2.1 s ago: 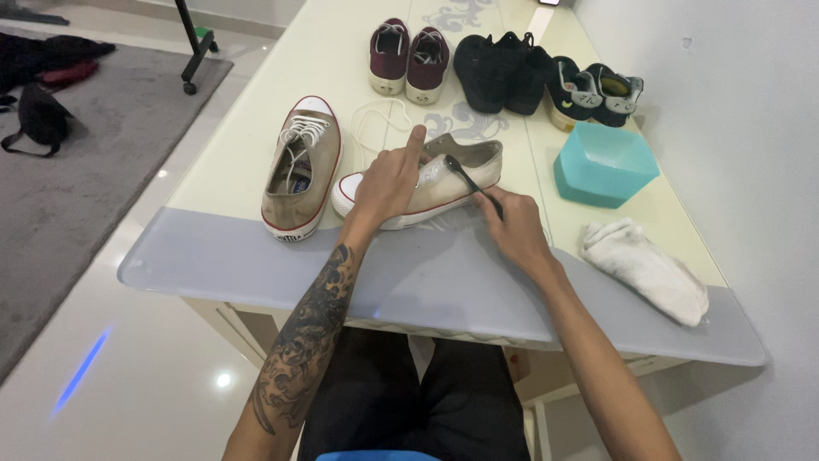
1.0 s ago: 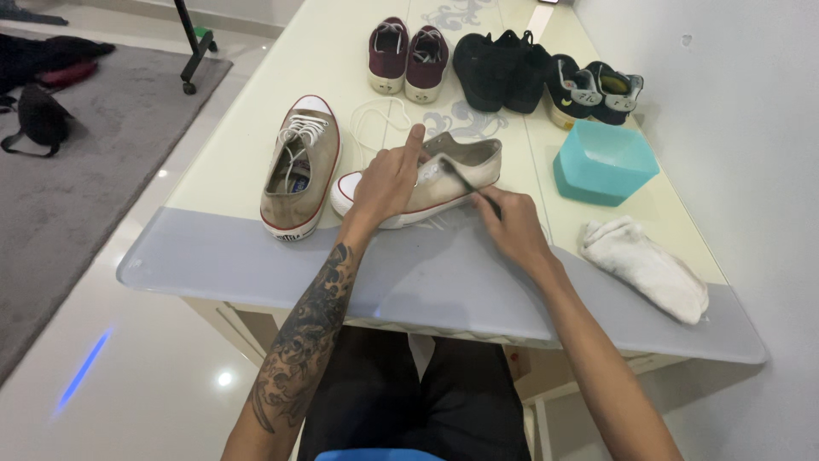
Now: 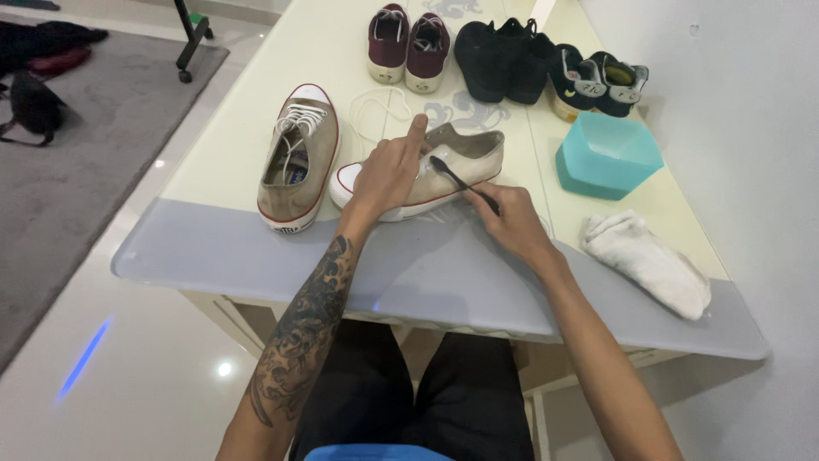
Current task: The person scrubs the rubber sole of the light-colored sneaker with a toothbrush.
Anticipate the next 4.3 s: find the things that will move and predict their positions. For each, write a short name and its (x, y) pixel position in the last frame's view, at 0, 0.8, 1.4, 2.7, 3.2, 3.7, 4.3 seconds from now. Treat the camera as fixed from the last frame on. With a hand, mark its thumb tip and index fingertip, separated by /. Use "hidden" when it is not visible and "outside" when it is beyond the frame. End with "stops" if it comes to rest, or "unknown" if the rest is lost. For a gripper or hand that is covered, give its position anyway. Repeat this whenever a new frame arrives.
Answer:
left hand: (419, 118)/(437, 156) (415, 118)/(434, 162) (417, 119)/(435, 163) (416, 119)/(433, 161) (416, 117)/(435, 160) (417, 118)/(434, 162) (416, 120)/(428, 172)

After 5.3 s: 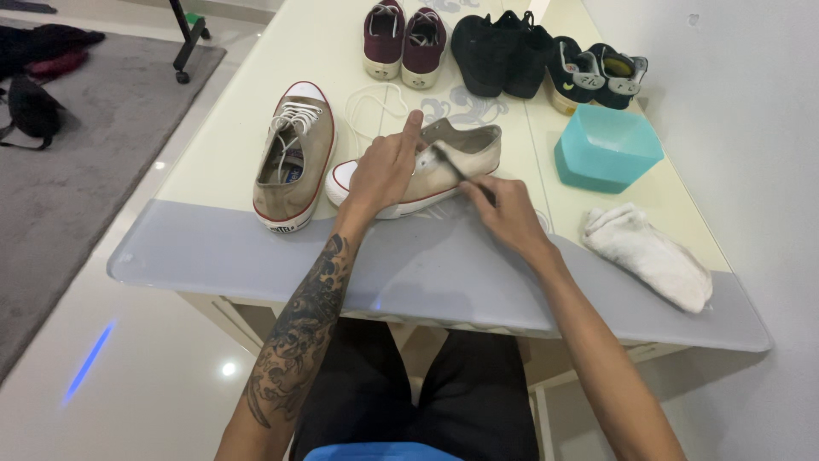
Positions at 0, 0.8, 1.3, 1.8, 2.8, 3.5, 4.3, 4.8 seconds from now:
left hand: (413, 112)/(430, 155) (413, 113)/(430, 162) (411, 111)/(431, 157) (413, 111)/(431, 156) (410, 114)/(422, 163) (410, 108)/(429, 156) (410, 108)/(427, 160) (414, 115)/(420, 169)

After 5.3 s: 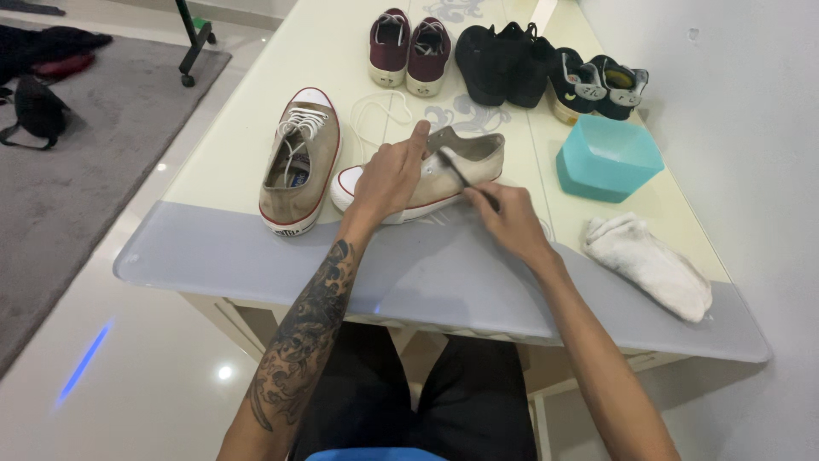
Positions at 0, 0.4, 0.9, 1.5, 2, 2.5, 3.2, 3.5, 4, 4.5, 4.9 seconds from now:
black toothbrush: (467, 184) (468, 182) (457, 192) (459, 186) (453, 194) (455, 197) (463, 192) (458, 198) (478, 191) (468, 202) (468, 193)
beige sneaker without laces: (425, 179) (424, 180) (423, 180) (424, 180) (423, 178) (423, 179) (424, 180) (423, 180) (433, 177) (447, 159) (449, 158)
left hand: (419, 122)/(425, 175) (419, 122)/(422, 176) (420, 121)/(426, 172) (418, 118)/(425, 172) (419, 119)/(432, 167) (418, 118)/(433, 166) (418, 121)/(434, 167) (417, 120)/(432, 167) (406, 231)/(400, 141) (440, 217)/(411, 148) (439, 217)/(410, 150)
right hand: (470, 189)/(464, 197) (472, 186)/(468, 192) (457, 193)/(453, 199) (463, 190)/(458, 192) (456, 196)/(453, 198) (458, 202)/(454, 202) (469, 198)/(466, 196) (464, 203)/(463, 200) (477, 201)/(474, 191) stops

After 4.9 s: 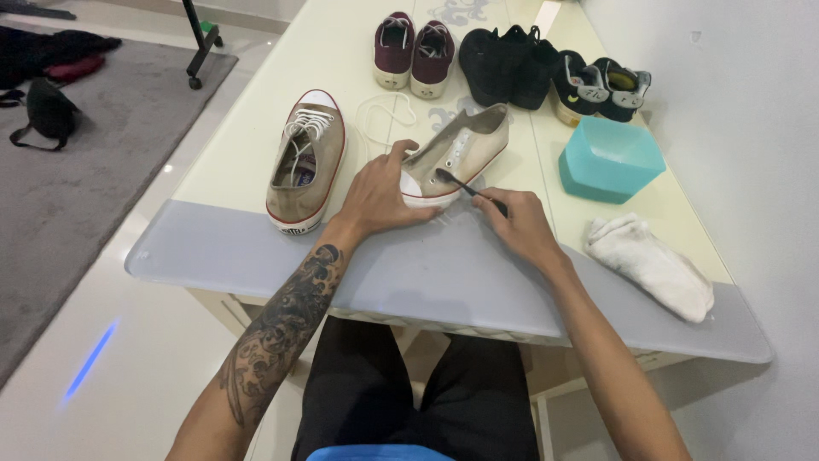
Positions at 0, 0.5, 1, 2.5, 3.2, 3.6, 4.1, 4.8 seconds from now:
black toothbrush: (471, 192) (471, 193) (474, 198) (465, 193) (485, 189) (493, 188) (469, 193) (469, 181)
right hand: (477, 200)/(471, 200) (475, 199)/(472, 205) (478, 205)/(474, 209) (465, 196)/(459, 193) (483, 193)/(480, 192) (492, 192)/(489, 190) (470, 196)/(466, 193) (471, 183)/(467, 183)

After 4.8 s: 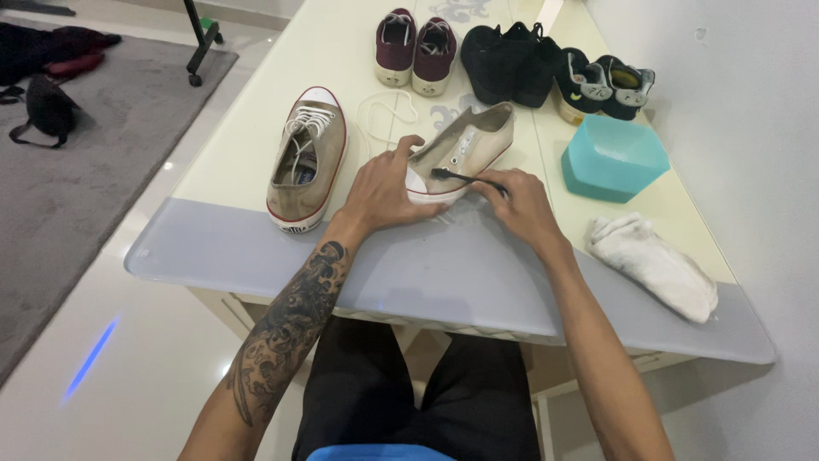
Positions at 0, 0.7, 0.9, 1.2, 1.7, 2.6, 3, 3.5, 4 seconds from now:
black toothbrush: (471, 179) (481, 179) (575, 137) (627, 161) (623, 149) (639, 165) (487, 187) (474, 189) (469, 194)
right hand: (473, 181)/(469, 182) (481, 182)/(481, 182) (586, 158)/(590, 152) (654, 165)/(639, 164) (653, 151)/(646, 154) (657, 178)/(648, 176) (491, 193)/(489, 185) (475, 194)/(471, 188) (473, 199)/(469, 193)

